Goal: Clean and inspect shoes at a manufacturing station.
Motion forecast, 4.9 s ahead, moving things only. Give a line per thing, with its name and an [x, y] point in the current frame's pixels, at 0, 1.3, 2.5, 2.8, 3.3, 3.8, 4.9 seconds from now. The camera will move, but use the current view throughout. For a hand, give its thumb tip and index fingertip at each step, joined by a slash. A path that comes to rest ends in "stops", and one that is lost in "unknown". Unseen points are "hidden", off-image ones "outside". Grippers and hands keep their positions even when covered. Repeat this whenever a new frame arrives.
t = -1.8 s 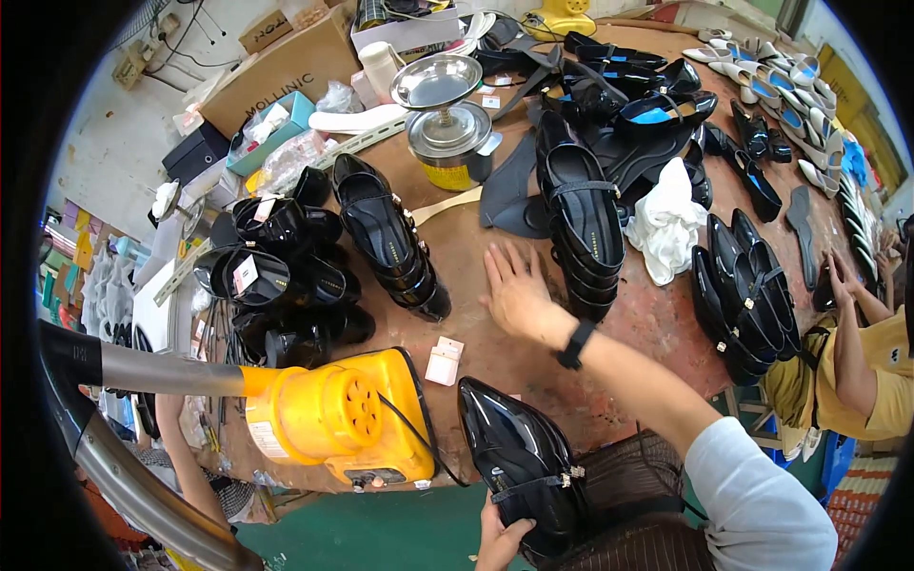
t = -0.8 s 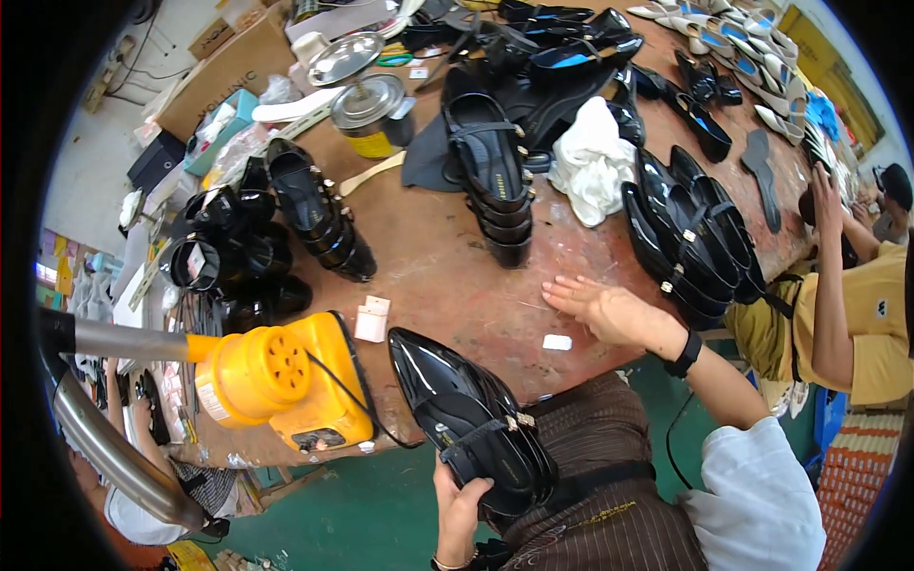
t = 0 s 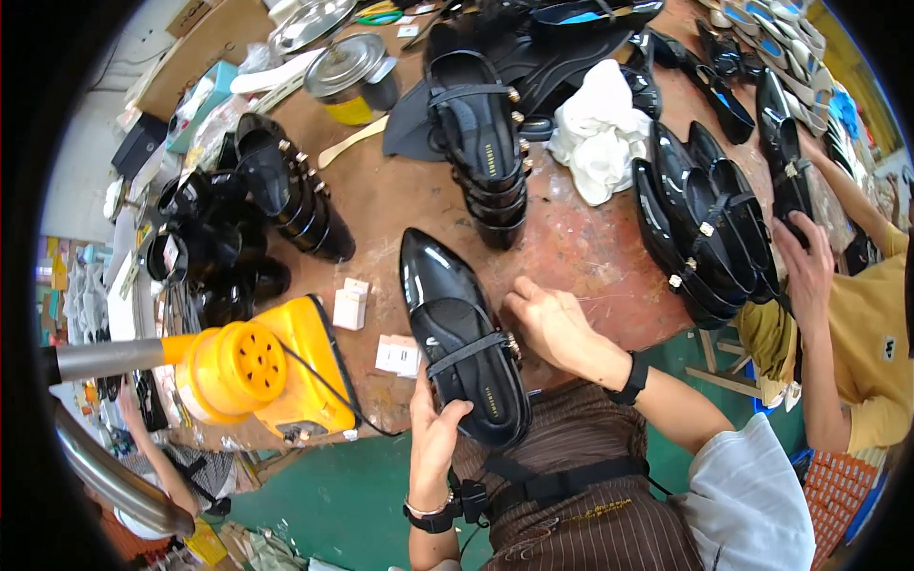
black patent strap shoe: [460, 340] [469, 332] [469, 332] [469, 332] [463, 317] [462, 312] [466, 310]
pink and white hang tag: hidden [390, 368] [493, 409] [544, 335] hidden hidden hidden
left hand: [464, 408]/[436, 349] [386, 378]/[385, 380] [475, 423]/[474, 413] [470, 376]/[470, 355] [443, 352]/[431, 319] [444, 344]/[433, 318] [447, 342]/[438, 331]
right hand: [521, 322]/[516, 310] [531, 322]/[538, 319] [517, 412]/[506, 410] [586, 280]/[582, 263] [481, 334]/[472, 328] [479, 333]/[470, 328] [466, 321]/[464, 323]

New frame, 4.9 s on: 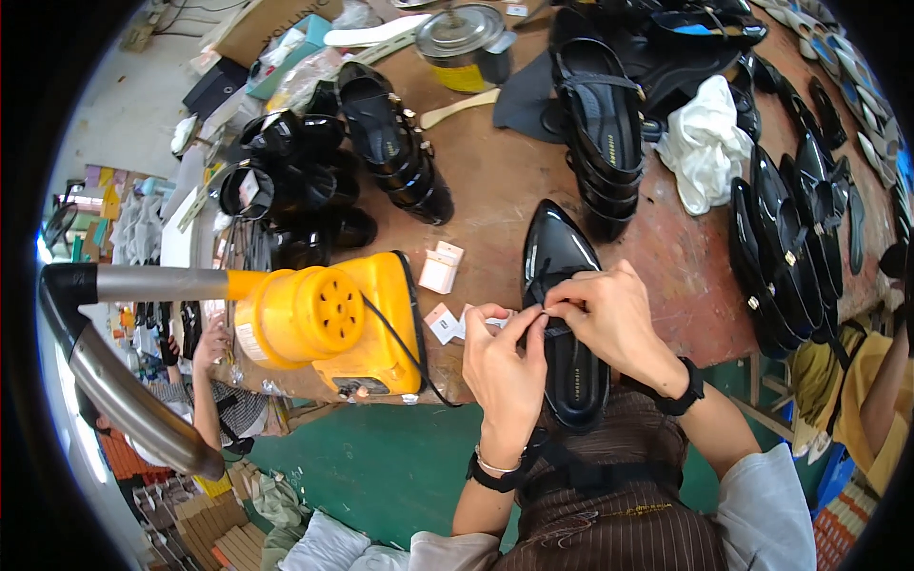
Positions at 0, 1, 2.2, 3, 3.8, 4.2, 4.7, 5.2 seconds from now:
black patent strap shoe: [563, 293] [572, 298] [572, 298] [254, 175] [277, 231] stops
pink and white hang tag: hidden [560, 340] [577, 320] [237, 151] hidden hidden hidden hidden
pink and white hang tag: hidden hidden hidden hidden [475, 332] [522, 377] [535, 373] [566, 375]
left hand: [537, 322]/[530, 309] [523, 324]/[526, 303] [540, 332]/[519, 316] [258, 248]/[249, 252] [466, 335]/[457, 330] [514, 381]/[502, 375] [525, 385]/[512, 377] [556, 401]/[568, 392]
right hand: [561, 304]/[557, 306] [562, 322]/[560, 312] [550, 334]/[558, 322] [686, 223]/[687, 219] [634, 313]/[642, 308] [547, 378]/[558, 368] [560, 378]/[568, 367] [591, 384]/[584, 381]

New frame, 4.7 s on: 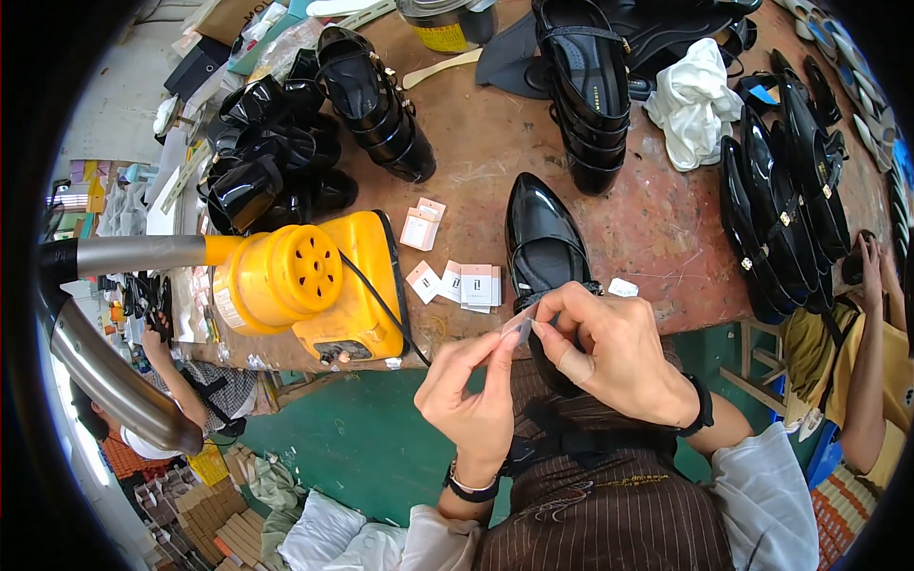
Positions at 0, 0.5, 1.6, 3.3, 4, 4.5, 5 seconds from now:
black patent strap shoe: [547, 264] [547, 264] [542, 261] [249, 150] stops
pink and white hang tag: [518, 325] [552, 329] hidden hidden [538, 300] [532, 307] [545, 306]
left hand: [508, 339]/[494, 330] [542, 357]/[554, 347] [516, 307]/[512, 267] [515, 293]/[513, 287] [492, 284]/[493, 279] [511, 301]/[486, 249] [511, 289]/[469, 249]
right hand: [545, 330]/[553, 317] [579, 337]/[571, 335] [547, 304]/[550, 297] [593, 300]/[581, 295] [544, 295]/[545, 289] [530, 294]/[532, 288] [565, 284]/[564, 265]

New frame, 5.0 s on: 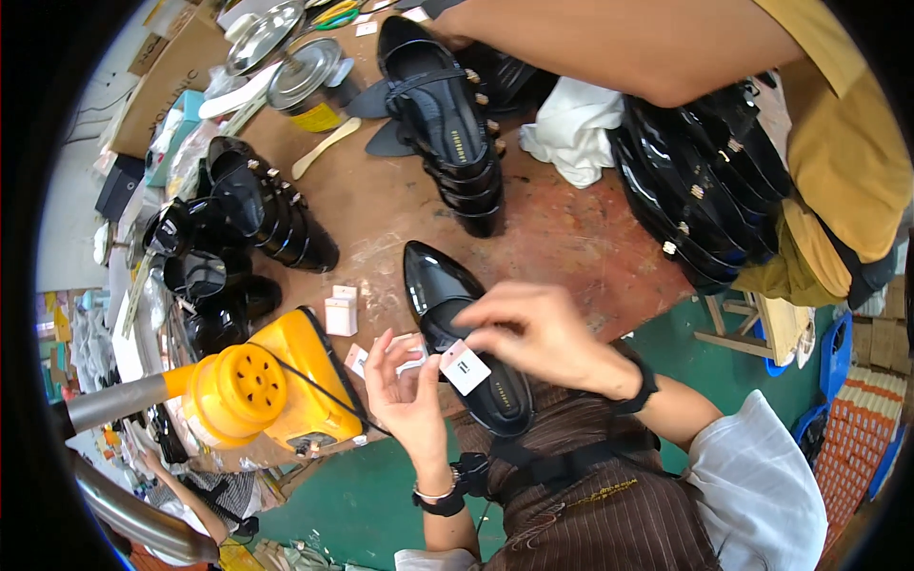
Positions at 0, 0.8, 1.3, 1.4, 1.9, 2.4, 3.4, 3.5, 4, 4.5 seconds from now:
black patent strap shoe: hidden [427, 375] [427, 375] [427, 375] [427, 375] [427, 375] [457, 341] stops
pink and white hang tag: hidden [394, 366] [409, 354] [409, 355] [413, 397] [448, 396] [542, 323] [537, 324] [542, 331] [502, 371]
left hand: [433, 355]/[383, 329] [208, 357]/[184, 349] [407, 354]/[390, 351] [404, 357]/[390, 353] [412, 395]/[408, 390] [436, 409]/[432, 395] [448, 365]/[435, 340] [448, 365]/[434, 339] [444, 359]/[436, 350] [424, 354]/[427, 350]
right hand: [475, 340]/[471, 322] [616, 218]/[618, 223] [605, 232]/[607, 234] [576, 264]/[579, 266] [447, 393]/[453, 386] [462, 382]/[453, 364] [477, 350]/[479, 351] [477, 351]/[478, 351] [468, 344]/[466, 345] [489, 370]/[465, 358]

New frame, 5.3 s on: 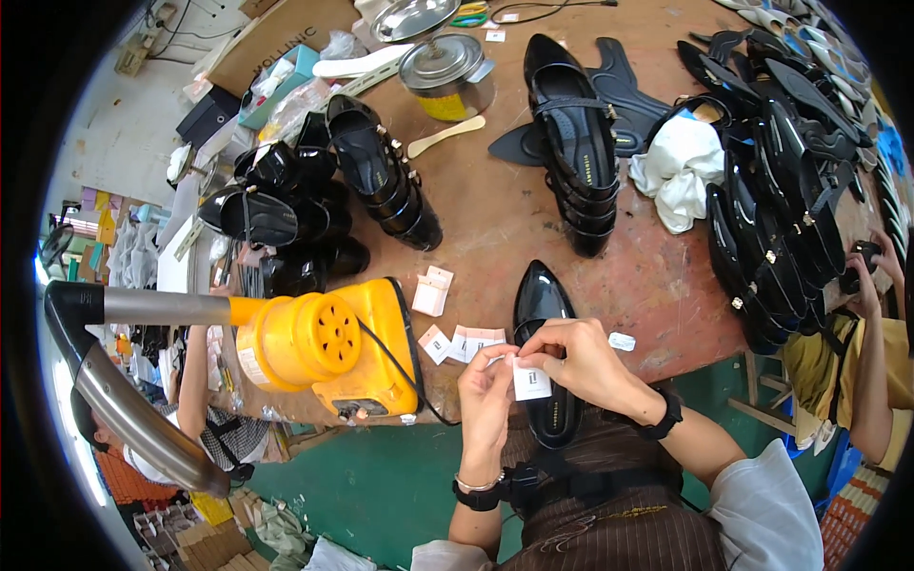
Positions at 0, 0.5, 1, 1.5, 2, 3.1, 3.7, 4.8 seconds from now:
black patent strap shoe: [546, 335] [546, 335] [546, 335] [544, 352] [240, 175] [254, 192] stops
stack of black shoes with braided straps: [574, 140] [574, 140] [574, 140] [574, 140] [574, 140] [551, 318] stops
pink and white hang tag: [531, 378] [544, 379] [543, 385] [539, 344] hidden [226, 203] stops
pink and white hang tag: hidden hidden hidden hidden hidden hidden [480, 348] [555, 417]
left hand: [507, 354]/[516, 349] [517, 364]/[508, 335] [518, 368]/[497, 327] [526, 389]/[515, 379] [205, 201]/[211, 207] [555, 411]/[531, 356] [477, 350]/[465, 347] [540, 428]/[545, 428]
right hand: [530, 358]/[528, 351] [526, 357]/[531, 349] [525, 364]/[525, 356] [665, 354]/[667, 347] [653, 357]/[659, 354] [687, 274]/[685, 265] [695, 241]/[694, 242] [575, 439]/[571, 427]

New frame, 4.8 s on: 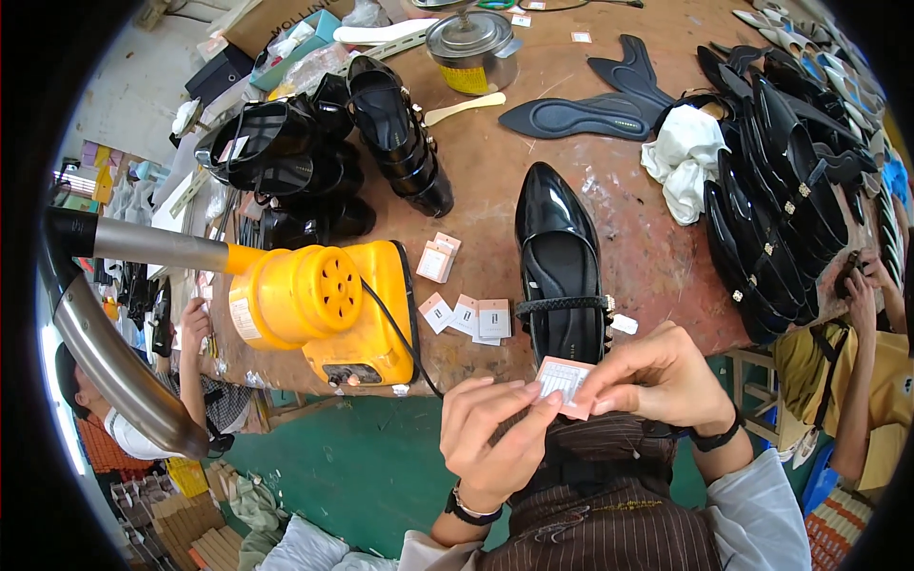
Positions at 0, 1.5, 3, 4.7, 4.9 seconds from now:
pink and white hang tag: [566, 387] hidden [599, 325] [530, 330] [536, 287]
left hand: [547, 400]/[555, 397] [525, 313]/[522, 259] [504, 277]/[504, 287] [513, 297]/[489, 257] [494, 317]/[476, 294]
right hand: [587, 410]/[582, 398] [551, 300]/[555, 301] [584, 307]/[576, 295] [555, 298]/[557, 284] [663, 251]/[666, 244]

